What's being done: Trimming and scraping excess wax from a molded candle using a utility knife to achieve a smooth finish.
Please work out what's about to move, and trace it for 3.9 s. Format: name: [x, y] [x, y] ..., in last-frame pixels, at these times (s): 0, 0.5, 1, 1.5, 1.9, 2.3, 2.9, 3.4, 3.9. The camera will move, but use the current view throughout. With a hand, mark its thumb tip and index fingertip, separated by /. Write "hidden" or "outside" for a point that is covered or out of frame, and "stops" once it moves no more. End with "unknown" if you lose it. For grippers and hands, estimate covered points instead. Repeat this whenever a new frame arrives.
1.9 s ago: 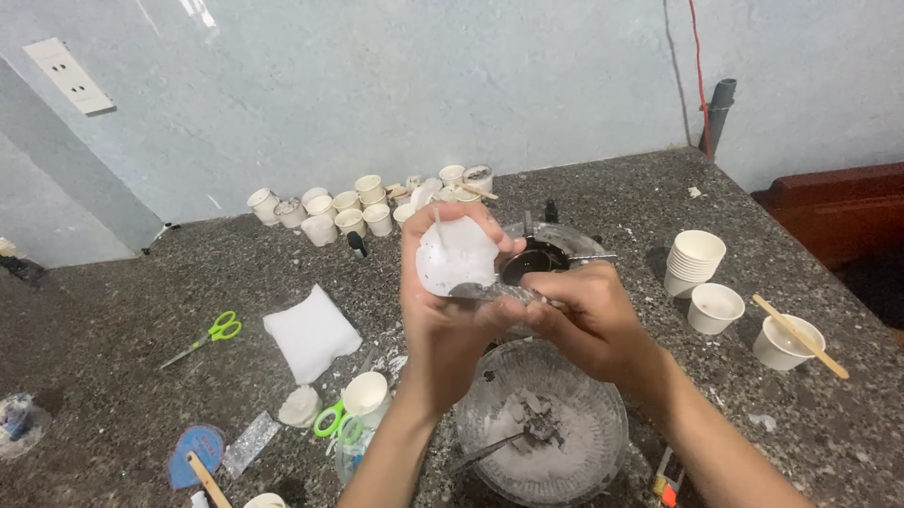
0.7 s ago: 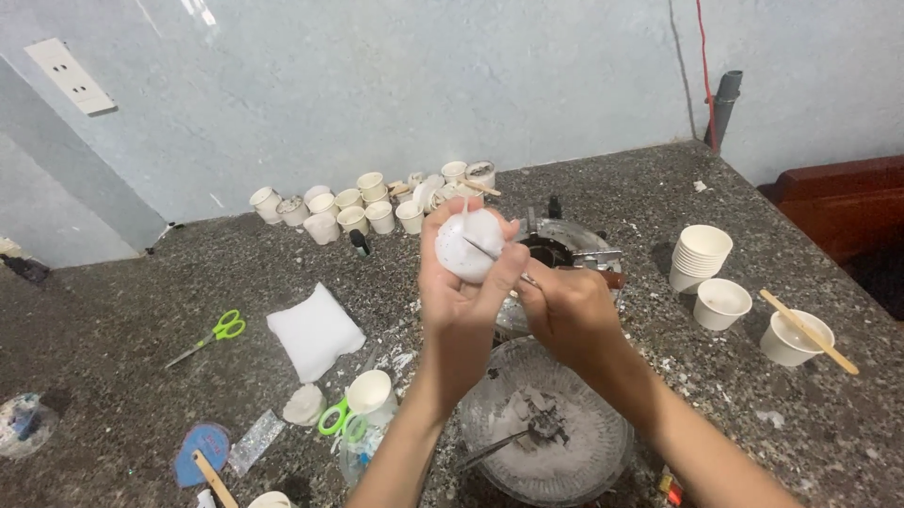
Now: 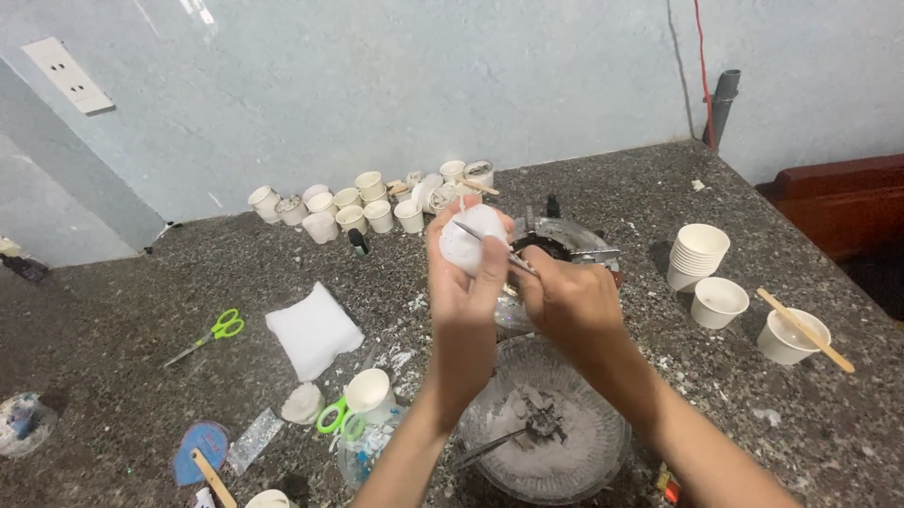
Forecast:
white molded candle: [472, 240] [466, 232] [438, 223] [434, 224] [421, 224] [433, 226] [451, 228] [427, 246] [430, 250]
knife with yellow-orange handle: [528, 268] [524, 262] [515, 253] [519, 272] [548, 249] [553, 252] [541, 257] [522, 270] [520, 274]
left hand: [497, 240]/[479, 203] [477, 237]/[467, 201] [417, 237]/[448, 187] [452, 270]/[430, 162] [457, 262]/[409, 176] [479, 270]/[425, 181] [447, 249]/[449, 163] [503, 248]/[435, 208] [499, 251]/[445, 208]
right hand: [516, 265]/[536, 290] [514, 257]/[526, 276] [524, 261]/[534, 341] [525, 269]/[531, 337] [547, 256]/[562, 304] [554, 251]/[560, 301] [548, 248]/[555, 319] [523, 268]/[554, 320] [521, 273]/[555, 318]

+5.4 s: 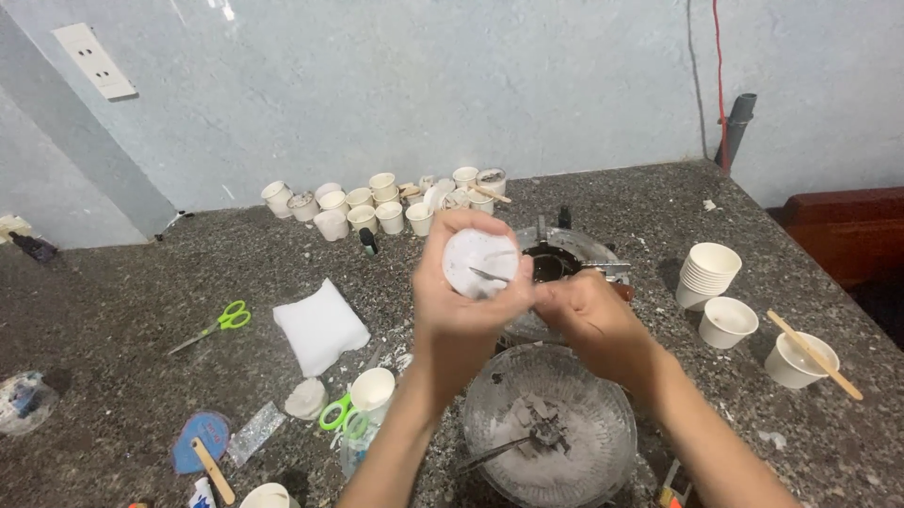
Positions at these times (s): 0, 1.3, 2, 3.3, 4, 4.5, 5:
white molded candle: [480, 262] [477, 224] [535, 234] [532, 240] [526, 243] [510, 255] [501, 259]
knife with yellow-orange handle: [540, 289] [561, 263] [644, 232] [585, 251] [578, 250] [571, 259] [556, 265]
left hand: [530, 270]/[500, 237] [538, 259]/[462, 184] [580, 273]/[531, 191] [521, 252]/[530, 177] [515, 247]/[523, 176] [496, 235]/[496, 166] [484, 230]/[484, 157]
right hand: [535, 298]/[573, 342] [569, 245]/[510, 227] [566, 248]/[541, 240] [579, 264]/[555, 203] [573, 262]/[560, 216] [564, 278]/[537, 223] [564, 280]/[526, 238]

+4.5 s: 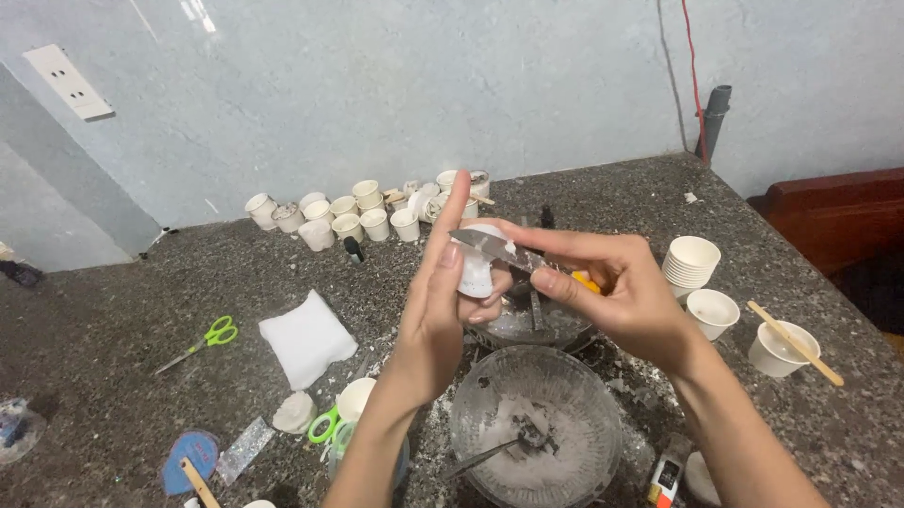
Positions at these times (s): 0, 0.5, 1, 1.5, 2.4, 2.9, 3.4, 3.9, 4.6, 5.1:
white molded candle: [477, 262] [468, 268] [447, 234] [468, 243] [466, 244] [455, 240] [464, 250] [466, 252] [467, 252] [471, 237]
knife with yellow-orange handle: [538, 264] [525, 270] [540, 264] [517, 267] [519, 265] [519, 263] [520, 264] [519, 266] [529, 266] [525, 273]
left hand: [460, 244]/[461, 174] [446, 240]/[447, 166] [484, 247]/[465, 178] [460, 259]/[492, 202] [467, 246]/[487, 227] [455, 243]/[454, 201] [470, 246]/[490, 234] [470, 251]/[490, 245] [454, 251]/[476, 237] [435, 251]/[488, 211]
right hand: [530, 284]/[504, 229] [532, 285]/[495, 244] [539, 257]/[501, 213] [518, 282]/[487, 201] [509, 281]/[497, 212] [510, 282]/[496, 209] [517, 276]/[498, 228] [516, 281]/[502, 234] [537, 280]/[493, 221] [528, 286]/[501, 202]

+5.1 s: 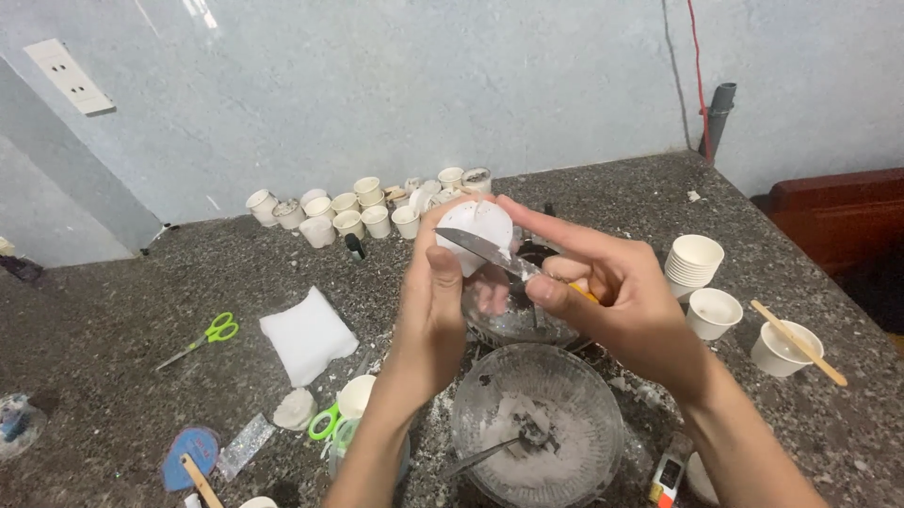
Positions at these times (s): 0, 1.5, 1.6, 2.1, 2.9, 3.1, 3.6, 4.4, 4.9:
white molded candle: [475, 234] [479, 246] [479, 246] [475, 245] [464, 234] [465, 237] [463, 245] [461, 333] [477, 361]
knife with yellow-orange handle: [528, 271] [530, 281] [531, 281] [552, 259] [520, 263] [517, 265] [513, 269] [508, 360] [517, 387]
left hand: [439, 248]/[492, 208] [441, 248]/[503, 230] [440, 248]/[502, 227] [424, 258]/[500, 220] [435, 258]/[477, 203] [432, 255]/[477, 209] [432, 248]/[484, 225] [412, 328]/[452, 310] [433, 352]/[473, 339]
right hand: [532, 284]/[505, 199] [537, 293]/[511, 228] [541, 293]/[510, 227] [561, 252]/[539, 281] [524, 275]/[492, 200] [521, 280]/[490, 211] [514, 285]/[485, 228] [508, 376]/[488, 317] [527, 402]/[506, 353]

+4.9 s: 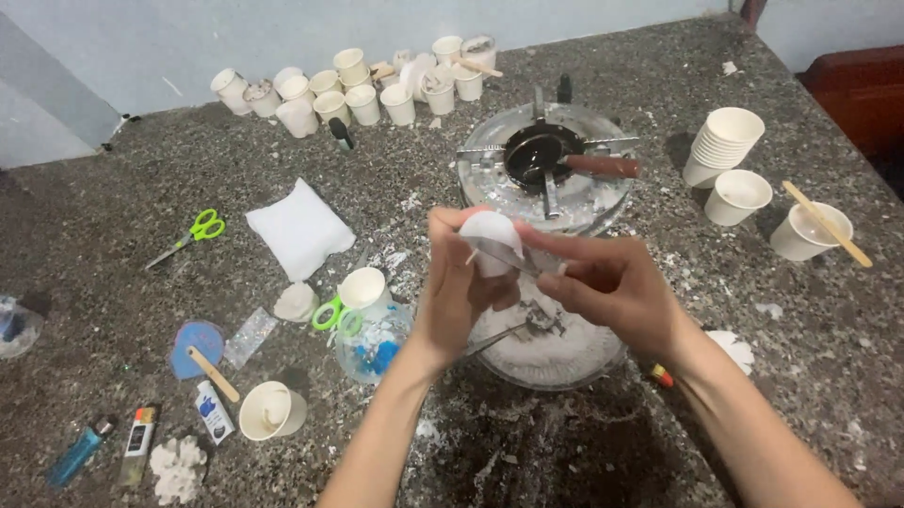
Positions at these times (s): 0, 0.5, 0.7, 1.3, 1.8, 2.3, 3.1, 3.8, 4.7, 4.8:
white molded candle: [490, 243] [490, 248] [489, 245] [487, 250] [449, 221] [470, 226] [450, 210] [466, 213] [495, 231] [512, 245]
knife with yellow-orange handle: [534, 270] [540, 275] [541, 276] [551, 259] [566, 251] [548, 269] [550, 265] [519, 255] [563, 239] [572, 239]
left hand: [441, 232]/[484, 221] [440, 227]/[496, 228] [436, 227]/[494, 229] [449, 232]/[514, 246] [413, 210]/[451, 198] [435, 221]/[485, 194] [420, 224]/[450, 168] [451, 235]/[465, 176] [495, 244]/[489, 192] [503, 256]/[507, 201]
right hand: [545, 285]/[522, 235] [546, 285]/[526, 245] [550, 285]/[526, 231] [558, 280]/[526, 241] [571, 272]/[534, 224] [562, 285]/[526, 224] [547, 279]/[518, 219] [523, 266]/[507, 206] [567, 246]/[529, 214] [565, 249]/[529, 224]

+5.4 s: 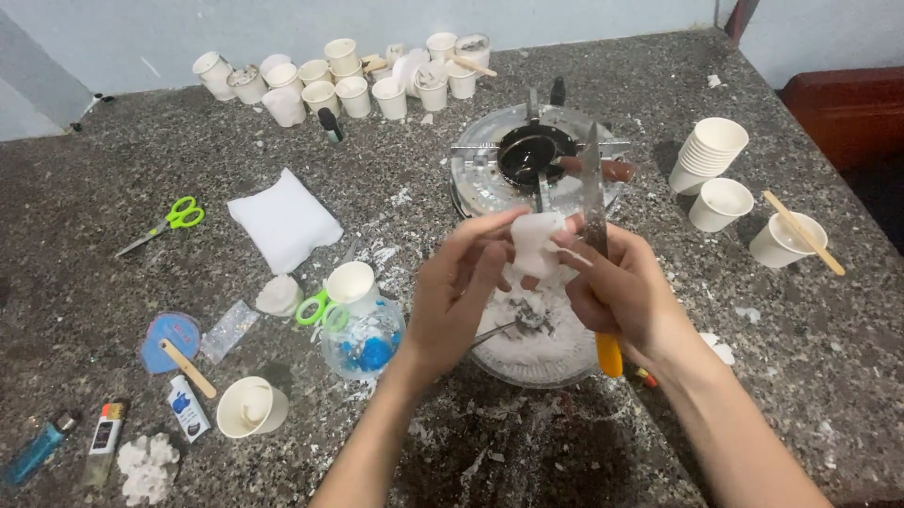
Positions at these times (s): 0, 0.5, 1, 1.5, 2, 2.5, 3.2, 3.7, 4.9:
white molded candle: [537, 243] [506, 228] [490, 225] [484, 220] [486, 210] [490, 218] [486, 213] [531, 244] [513, 242]
knife with yellow-orange handle: [597, 247] [582, 253] [590, 256] [581, 242] [568, 255] [575, 237] [579, 222] [591, 238] [558, 272]
left hand: [503, 250]/[521, 210] [505, 248]/[512, 219] [458, 221]/[503, 250] [459, 216]/[503, 229] [490, 232]/[485, 198] [473, 233]/[488, 264] [499, 234]/[499, 230] [547, 268]/[532, 245] [520, 261]/[515, 216]
right hand: [561, 245]/[551, 246] [546, 240]/[537, 254] [595, 214]/[533, 234] [591, 212]/[530, 223] [573, 222]/[519, 222] [590, 196]/[541, 206] [562, 208]/[528, 207] [558, 237]/[542, 225] [549, 282]/[537, 239]

